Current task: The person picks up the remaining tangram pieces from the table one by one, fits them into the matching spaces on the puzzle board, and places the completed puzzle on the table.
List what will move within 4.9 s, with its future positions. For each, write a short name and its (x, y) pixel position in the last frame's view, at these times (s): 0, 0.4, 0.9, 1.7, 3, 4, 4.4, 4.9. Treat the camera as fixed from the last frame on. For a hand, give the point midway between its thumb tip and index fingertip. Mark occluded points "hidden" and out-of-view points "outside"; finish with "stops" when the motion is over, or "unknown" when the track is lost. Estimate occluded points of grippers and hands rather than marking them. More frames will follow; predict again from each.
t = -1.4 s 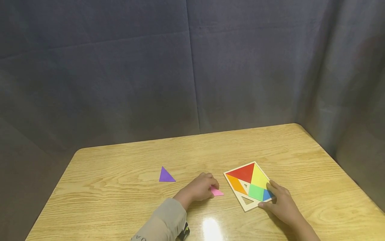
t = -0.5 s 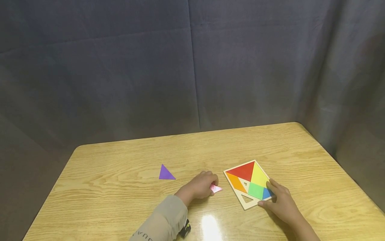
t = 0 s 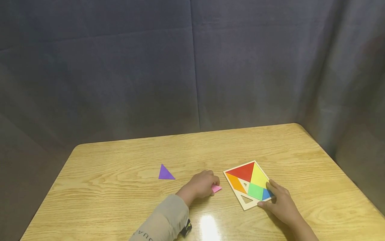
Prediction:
small pink triangle tangram piece: (215, 189) (216, 189) (217, 189) (220, 189) (227, 187) (232, 185) (234, 184) (237, 183)
left hand: (214, 187) (215, 186) (217, 183) (218, 182) (225, 180) (230, 177) (232, 176) (234, 174)

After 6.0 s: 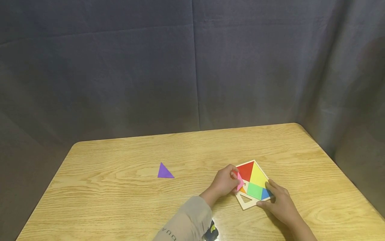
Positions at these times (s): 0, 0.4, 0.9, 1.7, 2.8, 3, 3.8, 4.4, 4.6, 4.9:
left hand: (238, 173) (239, 174) (239, 174) (240, 175) (240, 176) (239, 176) (240, 177) (241, 179) stops

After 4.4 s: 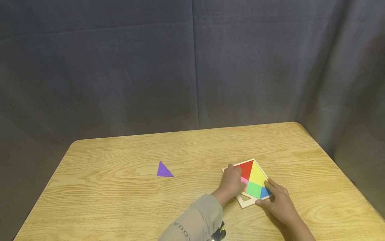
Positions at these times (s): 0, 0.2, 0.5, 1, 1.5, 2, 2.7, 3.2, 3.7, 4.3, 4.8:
left hand: (240, 178) (240, 179) (241, 180) (241, 182) (239, 181) (228, 176) (217, 174) (210, 171) (203, 169) (191, 167) (185, 167)

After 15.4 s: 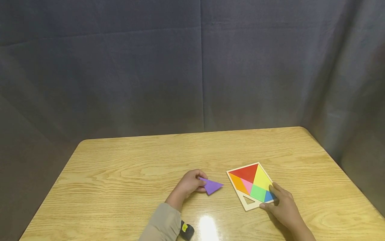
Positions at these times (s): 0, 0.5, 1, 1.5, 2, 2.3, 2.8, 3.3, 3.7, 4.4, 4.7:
purple triangle tangram piece: (210, 186) (214, 186) (217, 187) (221, 191) (224, 192) (226, 193) (229, 194) (231, 196) (233, 196) (239, 198) (241, 199)
left hand: (207, 178) (210, 178) (213, 179) (216, 181) (219, 183) (222, 184) (225, 185) (226, 186) (229, 187) (234, 189) (236, 189)

